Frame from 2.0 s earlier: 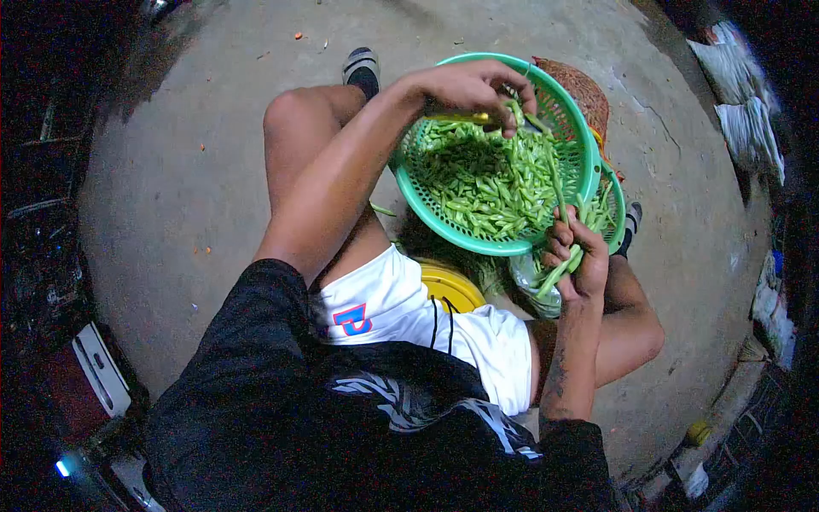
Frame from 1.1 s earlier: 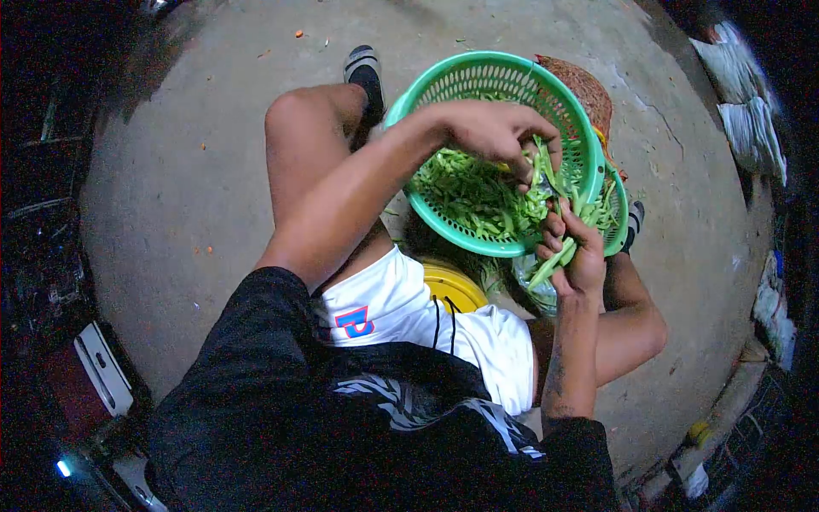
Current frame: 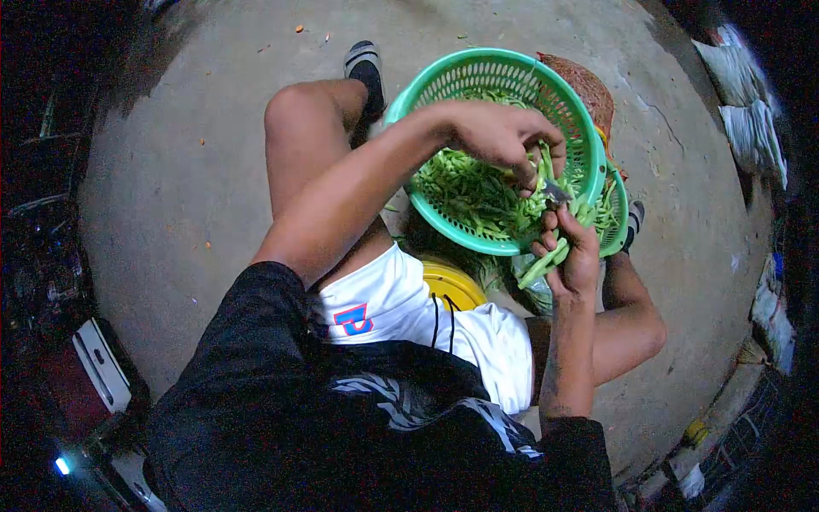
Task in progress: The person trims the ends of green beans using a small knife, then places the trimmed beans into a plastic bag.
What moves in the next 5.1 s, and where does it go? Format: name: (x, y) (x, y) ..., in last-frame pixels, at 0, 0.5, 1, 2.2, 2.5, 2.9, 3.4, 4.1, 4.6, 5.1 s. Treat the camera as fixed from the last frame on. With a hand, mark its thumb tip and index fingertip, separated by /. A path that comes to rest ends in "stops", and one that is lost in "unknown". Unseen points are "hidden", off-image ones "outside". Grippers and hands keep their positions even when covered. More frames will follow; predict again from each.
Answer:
small yellow-handled knife: (535, 182) (533, 178) (525, 160) (515, 126) (514, 133) (514, 128) (527, 153) (531, 177) (521, 167) (529, 177)
left hand: (529, 178)/(549, 171) (528, 176)/(554, 164) (530, 171)/(555, 164) (517, 134)/(532, 123) (515, 138)/(533, 129) (519, 139)/(539, 128) (524, 155)/(549, 146) (530, 172)/(551, 161) (522, 168)/(544, 164) (526, 179)/(551, 169)

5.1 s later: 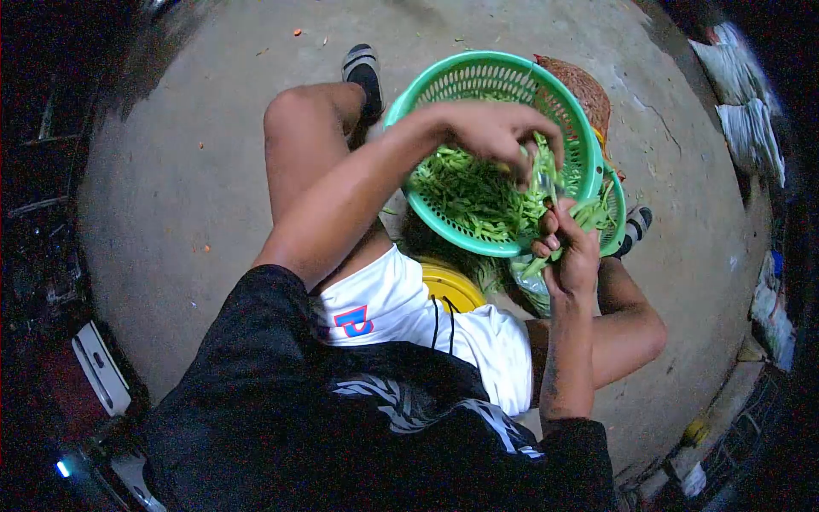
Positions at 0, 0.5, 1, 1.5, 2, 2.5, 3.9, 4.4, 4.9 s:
small yellow-handled knife: (529, 178) (523, 175) (533, 183) (519, 140) (513, 128) (524, 160) (531, 157) (515, 127) (519, 134)
handful of green beans: (561, 243) (559, 244) (536, 233) (561, 240) (577, 231) (576, 229) (566, 241) stops
left hand: (525, 179)/(550, 170) (526, 185)/(553, 177) (527, 187)/(550, 184) (520, 149)/(541, 140) (507, 134)/(527, 126) (524, 162)/(545, 149) (532, 163)/(546, 152) (519, 138)/(531, 126) (525, 142)/(538, 130)
right hand: (564, 204)/(556, 203) (565, 204)/(557, 200) (519, 216)/(515, 204) (567, 199)/(551, 201) (564, 203)/(560, 211) (564, 202)/(559, 209) (578, 197)/(558, 201) (571, 205)/(557, 209) (574, 204)/(559, 204)

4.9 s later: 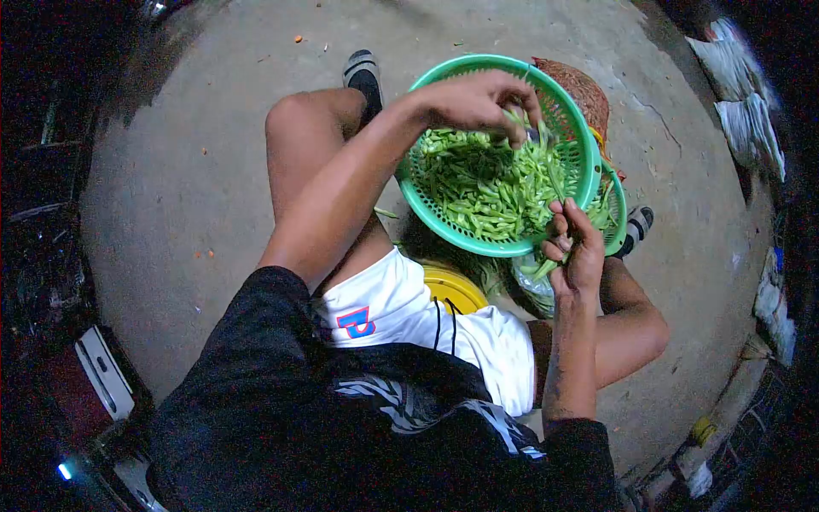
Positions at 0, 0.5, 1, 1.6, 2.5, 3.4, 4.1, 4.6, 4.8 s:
small yellow-handled knife: (516, 134) (537, 172) (529, 166) (532, 181) (486, 148) (541, 114) (531, 155) (529, 151) (517, 131)
handful of green beans: (564, 244) (563, 243) (559, 244) (561, 242) (562, 209) (565, 208) (563, 226) stops
left hand: (523, 142)/(535, 130) (537, 180)/(553, 165) (531, 172)/(547, 164) (532, 189)/(555, 176) (503, 125)/(508, 102) (542, 127)/(548, 117) (534, 153)/(545, 138) (529, 153)/(545, 144) (521, 136)/(534, 123)
right hand: (572, 202)/(557, 203) (570, 199)/(551, 196) (562, 201)/(553, 200) (566, 197)/(554, 196) (585, 179)/(572, 156) (580, 168)/(550, 159) (573, 197)/(548, 200) stops

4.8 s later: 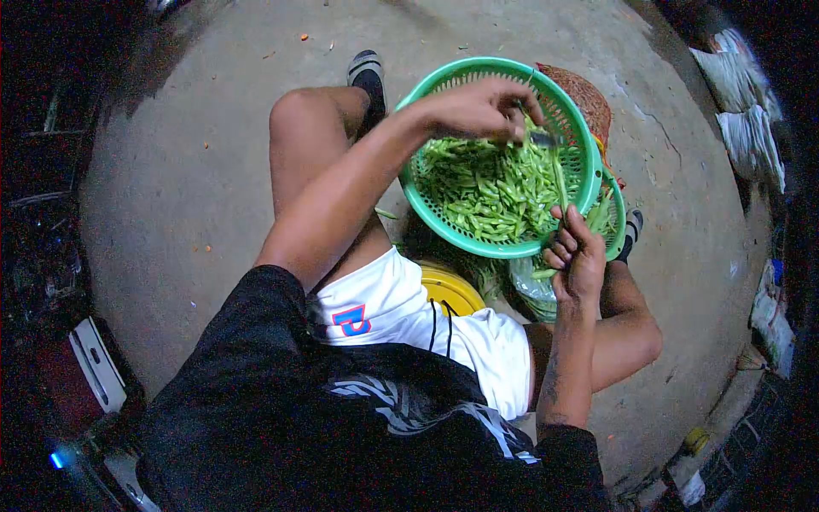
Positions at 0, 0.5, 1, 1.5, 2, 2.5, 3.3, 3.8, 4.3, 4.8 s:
small yellow-handled knife: (521, 136) (537, 175) (525, 158) (529, 161) (501, 124) (516, 142) (533, 184) (532, 183) (513, 150) (529, 148)
handful of green beans: (567, 234) (566, 237) (565, 233) (563, 231) (563, 234) (564, 233) (557, 237) (558, 236) (555, 234) (558, 213)
left hand: (524, 141)/(538, 128) (536, 181)/(555, 166) (528, 167)/(544, 161) (536, 171)/(554, 156) (511, 132)/(527, 121) (524, 148)/(540, 132) (538, 192)/(555, 173) (529, 194)/(550, 179) (511, 156)/(541, 119) (534, 156)/(549, 145)
right hand: (576, 207)/(554, 207) (569, 202)/(549, 204) (566, 200)/(547, 202) (567, 200)/(550, 203) (569, 207)/(554, 207) (567, 205)/(556, 203) (562, 203)/(559, 198) (563, 202)/(558, 197) (562, 201)/(543, 181) (575, 194)/(546, 193)

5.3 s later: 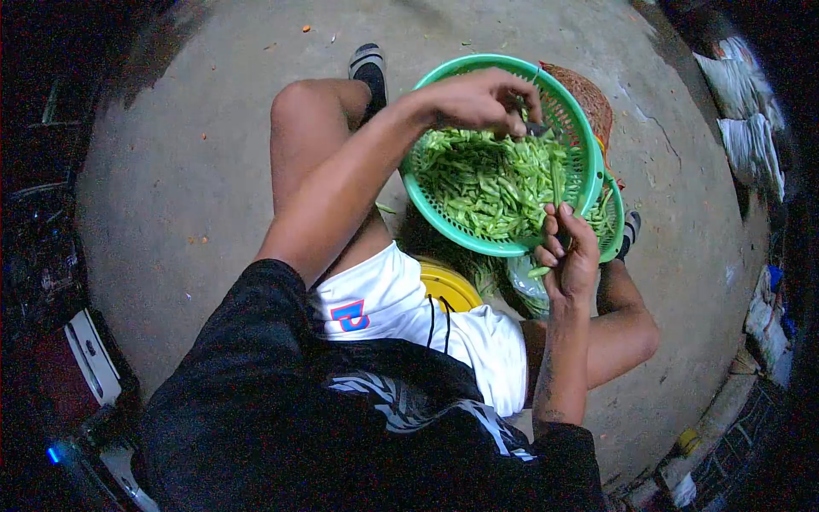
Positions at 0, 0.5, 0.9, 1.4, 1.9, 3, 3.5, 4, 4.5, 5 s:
small yellow-handled knife: (517, 128) (526, 147) (530, 166) (526, 156) (529, 177) (531, 161) (515, 130) (529, 170) (529, 175) (529, 165)
handful of green beans: (561, 229) (561, 230) (557, 236) (557, 235) (558, 236) (553, 206) (557, 201) stops
left hand: (524, 138)/(538, 127) (533, 155)/(545, 142) (532, 175)/(549, 163) (531, 164)/(548, 151) (530, 183)/(550, 169) (534, 173)/(547, 159) (522, 141)/(535, 128) (534, 182)/(549, 169) (532, 185)/(552, 171) (535, 177)/(552, 163)
right hand: (567, 207)/(552, 208) (565, 204)/(551, 202) (562, 203)/(546, 199) (564, 203)/(548, 199) (562, 203)/(554, 198) (559, 202)/(536, 200) (562, 212)/(547, 207) (554, 212)/(544, 209) (553, 210)/(545, 207) (555, 210)/(549, 202)

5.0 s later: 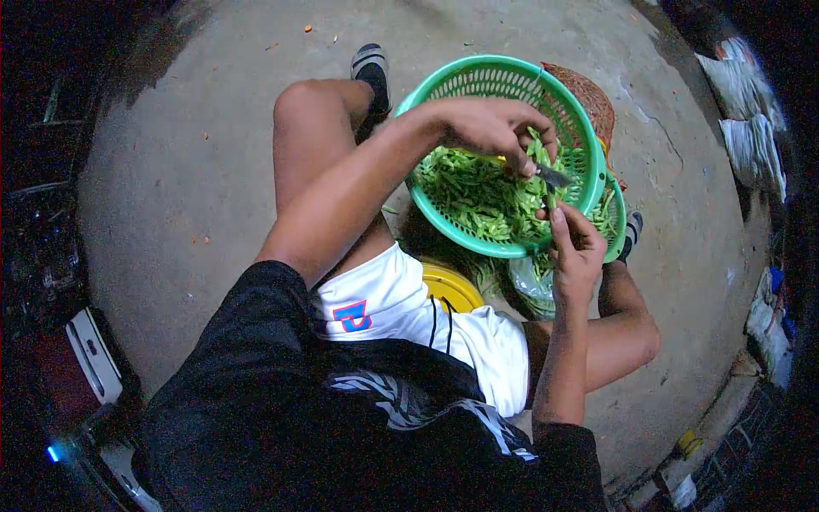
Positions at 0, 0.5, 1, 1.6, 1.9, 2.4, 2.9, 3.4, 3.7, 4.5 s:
small yellow-handled knife: (530, 168) (536, 191) (533, 162) (541, 189) (534, 168) (541, 191) (538, 171) (531, 149) (540, 143) (538, 162)
handful of green beans: (553, 201) (556, 213) (556, 196) (558, 204) (560, 194) (557, 215) (559, 204) (558, 229) (569, 205) (555, 200)
left hand: (536, 179)/(553, 165) (534, 194)/(556, 175) (534, 171)/(552, 157) (536, 197)/(556, 181) (538, 176)/(556, 155) (542, 200)/(562, 174) (541, 180)/(559, 165) (538, 155)/(557, 139) (546, 155)/(564, 124) (542, 168)/(555, 153)
right hand: (556, 212)/(550, 204) (552, 210)/(550, 203) (557, 205)/(553, 198) (559, 206)/(553, 198) (561, 201)/(555, 195) (562, 205)/(552, 200) (565, 205)/(559, 202) (573, 207)/(569, 180) (593, 196)/(596, 175) (565, 213)/(553, 212)

